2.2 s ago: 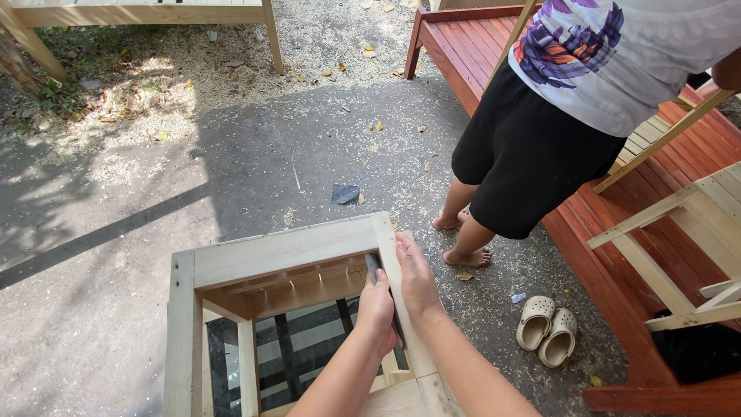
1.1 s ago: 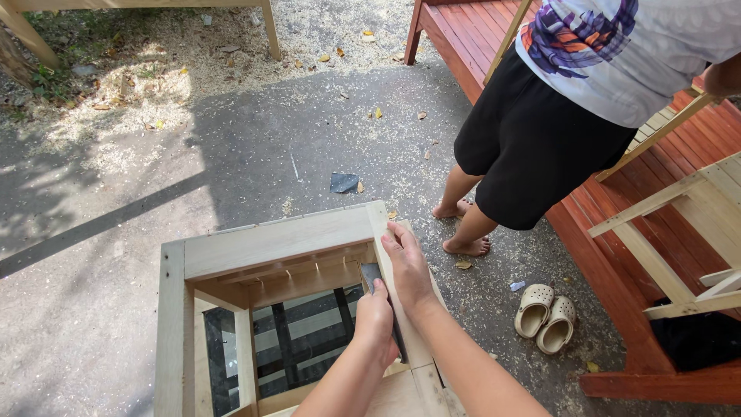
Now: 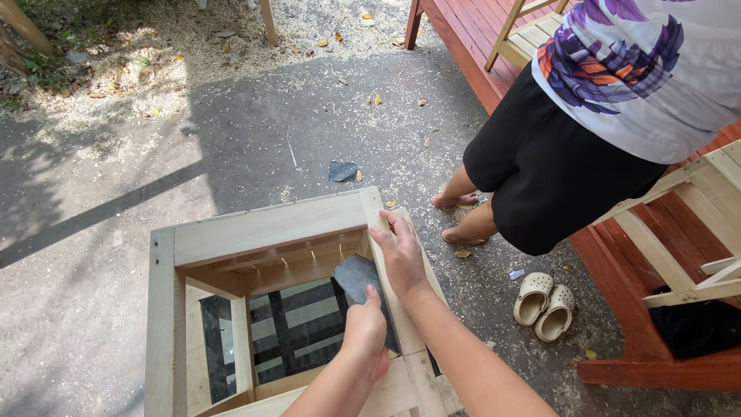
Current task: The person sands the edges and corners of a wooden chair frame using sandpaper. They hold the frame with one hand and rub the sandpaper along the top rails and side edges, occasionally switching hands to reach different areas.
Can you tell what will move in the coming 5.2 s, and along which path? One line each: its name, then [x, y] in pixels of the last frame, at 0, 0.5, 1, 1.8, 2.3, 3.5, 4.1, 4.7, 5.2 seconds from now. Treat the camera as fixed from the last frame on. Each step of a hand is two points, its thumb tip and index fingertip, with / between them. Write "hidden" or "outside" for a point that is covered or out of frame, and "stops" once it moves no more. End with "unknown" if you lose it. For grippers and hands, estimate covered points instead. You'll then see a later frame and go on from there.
dark gray sandpaper sheet with tan backing: [364, 295] [358, 296] [359, 259] [363, 259] [373, 277] [365, 268] [371, 275] [352, 269] [284, 277]
left hand: [368, 289]/[391, 302] [366, 289]/[388, 303] [364, 265]/[390, 274] [373, 265]/[392, 273] [379, 265]/[383, 263] [370, 266]/[390, 271] [380, 265]/[389, 268] [356, 262]/[374, 275] [205, 268]/[193, 265]
right hand: [377, 228]/[380, 213] [376, 229]/[379, 214] [375, 231]/[378, 214] [398, 219]/[387, 205] [399, 217]/[389, 203] [395, 221]/[388, 202] [396, 221]/[391, 202] [373, 212]/[378, 186] [295, 264]/[282, 265]

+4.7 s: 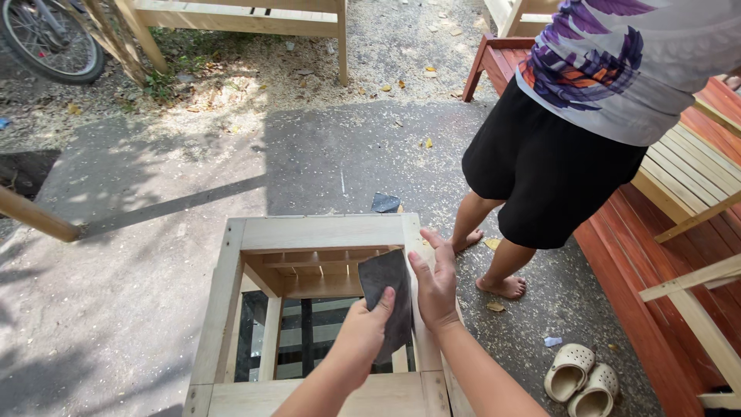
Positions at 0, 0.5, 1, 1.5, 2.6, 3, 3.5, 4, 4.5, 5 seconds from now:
dark gray sandpaper sheet with tan backing: [388, 299] [327, 293] [241, 308] [247, 313] [244, 297] [237, 288] [241, 294] [238, 279] [241, 286] [241, 294]
left hand: [393, 293]/[407, 309] [264, 271]/[254, 267] [223, 291]/[222, 266] [229, 290]/[229, 265] [215, 290]/[222, 271] [216, 293]/[222, 274] [215, 292]/[221, 275] [212, 292]/[220, 277] stops
right hand: [416, 250]/[424, 227] [339, 283]/[327, 282] [231, 281]/[217, 292] [237, 278]/[224, 282] [226, 282]/[221, 294] [221, 284]/[219, 290] [216, 287]/[225, 280] [222, 287]/[225, 285] [225, 284]/[226, 282] [225, 283]/[230, 278]

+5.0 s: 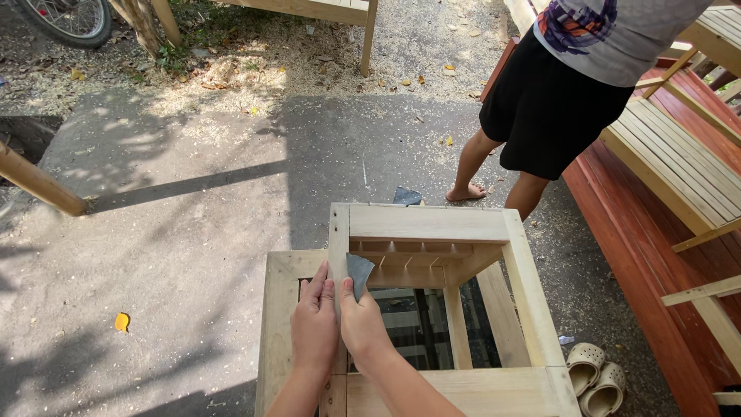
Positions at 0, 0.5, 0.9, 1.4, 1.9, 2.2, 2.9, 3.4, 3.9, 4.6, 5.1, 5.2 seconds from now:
dark gray sandpaper sheet with tan backing: [358, 281] [358, 287] [354, 271] [355, 289] [357, 271] [357, 281] [350, 270] [334, 277] [340, 285] [359, 270] [358, 274] [359, 276]
left hand: [329, 281]/[326, 264] [327, 282]/[325, 266] [328, 282]/[322, 263] [329, 281]/[302, 252] [328, 279]/[301, 252] [328, 280]/[302, 253] [328, 278]/[299, 257] stops
right hand: [348, 269]/[339, 264] [347, 271]/[333, 265] [348, 271]/[333, 274] [344, 274]/[331, 268] [348, 270]/[323, 283] [349, 274]/[322, 286] [334, 269]/[327, 273] [319, 274]/[349, 247] [323, 274]/[344, 251] [353, 269]/[321, 282] [348, 269]/[325, 275] [350, 268]/[329, 275]

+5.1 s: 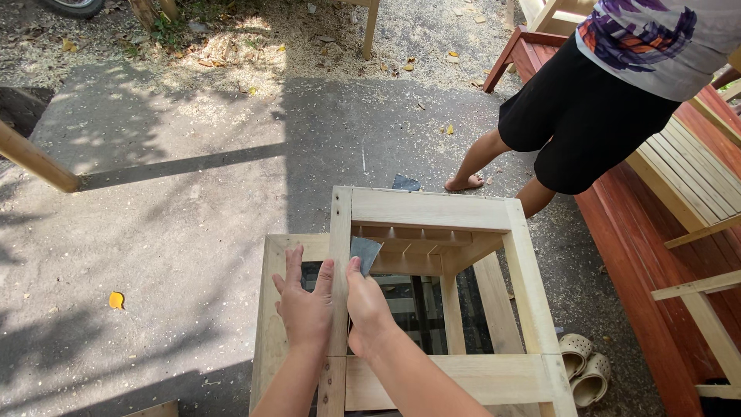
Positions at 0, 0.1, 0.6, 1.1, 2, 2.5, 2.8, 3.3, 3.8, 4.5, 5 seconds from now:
dark gray sandpaper sheet with tan backing: [364, 262] [364, 264] [359, 248] [351, 267] [343, 268] [361, 250] [364, 252] [363, 259] [360, 259] [375, 250] [291, 288]
left hand: [334, 263]/[299, 247] [334, 263]/[300, 247] [332, 262]/[300, 248] [333, 266]/[301, 249] [330, 266]/[302, 247] [331, 262]/[300, 247] [332, 263]/[301, 248] [332, 264]/[302, 249] [332, 262]/[301, 248] [362, 223]/[341, 201] [320, 307]/[323, 282]
right hand: [355, 256]/[329, 262] [356, 256]/[333, 262] [351, 251]/[328, 264] [339, 257]/[336, 251] [335, 257]/[346, 239] [358, 251]/[328, 265] [357, 251]/[323, 260] [354, 253]/[329, 260] [355, 264]/[329, 276] [394, 221]/[374, 228] [489, 217]/[486, 201]

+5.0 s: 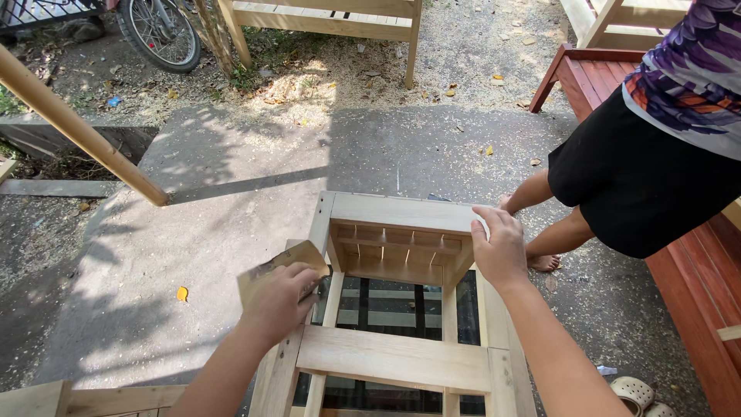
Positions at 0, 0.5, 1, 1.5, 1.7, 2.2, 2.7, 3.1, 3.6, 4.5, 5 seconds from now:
dark gray sandpaper sheet with tan backing: [281, 276] [266, 283] [272, 271] [281, 243] [271, 257] [275, 253] [287, 263] [264, 277] [261, 267] [255, 273] [260, 284]
left hand: [305, 295]/[311, 274] [298, 310]/[315, 281] [300, 294]/[308, 280] [306, 274]/[315, 262] [296, 294]/[306, 283] [300, 289]/[307, 282] [306, 293]/[324, 262] [292, 304]/[314, 278] [284, 304]/[296, 294] [284, 309]/[298, 301] [265, 318]/[306, 297]
right hand: [475, 225]/[474, 209] [462, 243]/[474, 206] [459, 242]/[472, 209] [465, 274]/[477, 222] [467, 272]/[478, 221] [469, 270]/[480, 222] [468, 268]/[479, 221] stops

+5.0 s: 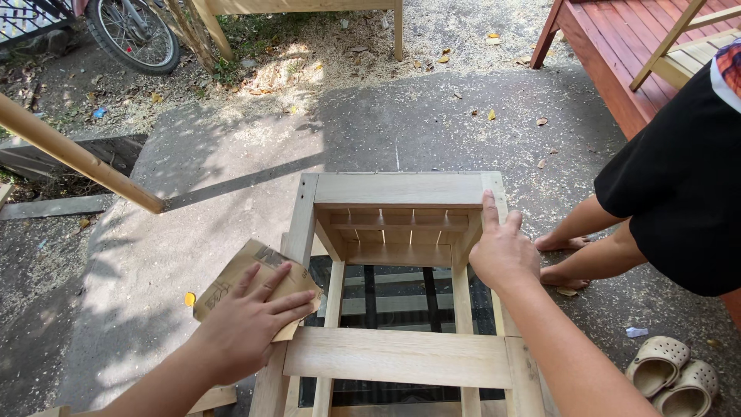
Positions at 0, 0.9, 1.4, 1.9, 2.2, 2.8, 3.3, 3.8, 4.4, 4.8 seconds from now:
dark gray sandpaper sheet with tan backing: [257, 292] [261, 324] [258, 320] [257, 318] [261, 302] [271, 232] [276, 241] [287, 243] [285, 251] [286, 221]
left hand: [266, 331]/[312, 301] [303, 336]/[307, 287] [301, 332]/[314, 289] [289, 331]/[314, 286] [291, 316]/[294, 276] [297, 285]/[310, 269] [281, 311]/[281, 308] [287, 314]/[286, 306] [293, 317]/[290, 310] [287, 294]/[293, 281]
right hand: [488, 245]/[492, 191] [487, 242]/[492, 187] [484, 240]/[491, 186] [486, 238]/[491, 184] [487, 238]/[492, 184] [485, 237]/[490, 184] [480, 234]/[489, 182] stops

